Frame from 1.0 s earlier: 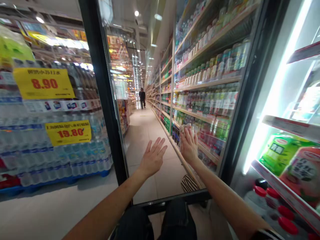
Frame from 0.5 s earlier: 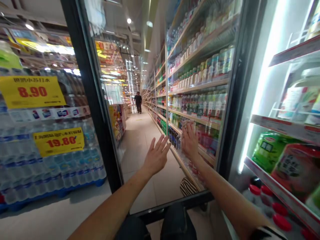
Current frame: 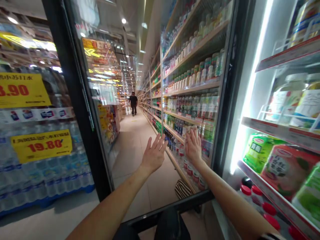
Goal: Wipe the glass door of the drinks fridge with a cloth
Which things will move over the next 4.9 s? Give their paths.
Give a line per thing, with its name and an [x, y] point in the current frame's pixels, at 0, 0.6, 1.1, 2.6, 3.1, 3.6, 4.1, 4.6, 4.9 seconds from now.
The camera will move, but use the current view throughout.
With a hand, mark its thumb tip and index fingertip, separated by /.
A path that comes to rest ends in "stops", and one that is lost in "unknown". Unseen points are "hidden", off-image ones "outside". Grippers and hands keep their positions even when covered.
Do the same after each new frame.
small pale cloth: [190, 133] [211, 143] [208, 139] [181, 118] [176, 103] [143, 109] [119, 127] [133, 76] [163, 86]
black-framed glass fridge door: [156, 92] [155, 94] [155, 93] [158, 91] [159, 86] [157, 82] [152, 77] [150, 72] [154, 73]
left hand: [162, 152]/[167, 142] [171, 152]/[176, 143] [165, 149]/[171, 139] [145, 144]/[147, 132] [126, 135]/[125, 121] [121, 134]/[119, 121] [107, 132]/[101, 113] [108, 113]/[100, 90] [132, 98]/[128, 80]
right hand: [187, 143]/[186, 133] [206, 147]/[209, 136] [203, 143]/[208, 133] [177, 129]/[175, 117] [168, 117]/[170, 103] [149, 122]/[138, 111] [122, 137]/[110, 133] [136, 94]/[124, 78] [167, 96]/[162, 83]

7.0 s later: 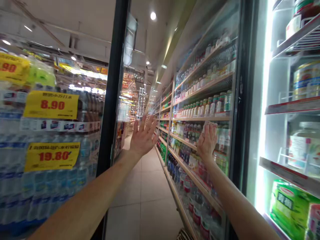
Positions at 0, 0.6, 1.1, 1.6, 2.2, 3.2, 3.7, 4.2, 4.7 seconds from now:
small pale cloth: [210, 129] [182, 135] [196, 130] [197, 140] [206, 153] [179, 168] [195, 169] [213, 175] [204, 182]
left hand: [157, 134]/[157, 120] [158, 137]/[157, 123] [157, 142]/[157, 128] [157, 147]/[157, 133] [155, 156]/[156, 142] unknown
right hand: [200, 136]/[204, 125] [181, 145]/[178, 134] [185, 140]/[187, 128] [189, 151]/[191, 139] [195, 160]/[198, 149] [180, 178]/[177, 167] [186, 180]/[188, 169] [202, 182]/[210, 172] [195, 191]/[201, 179]

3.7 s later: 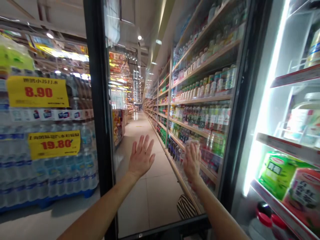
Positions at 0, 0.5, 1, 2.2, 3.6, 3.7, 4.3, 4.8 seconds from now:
small pale cloth: [193, 147] [210, 151] [201, 157] [172, 141] [198, 116] [218, 113] [190, 109] [217, 113]
left hand: [154, 154]/[153, 140] [152, 165]/[153, 152] unknown
right hand: [185, 157]/[186, 147] [200, 158]/[207, 149] [192, 165]/[198, 156] [170, 150]/[166, 139] [198, 124]/[196, 113] [208, 119]/[211, 108] [189, 118]/[187, 106] [208, 118]/[211, 108]

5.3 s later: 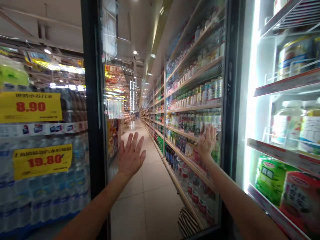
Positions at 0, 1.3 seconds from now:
small pale cloth: [210, 132] [177, 148]
right hand: [202, 136]/[206, 126] [176, 156]/[174, 146]

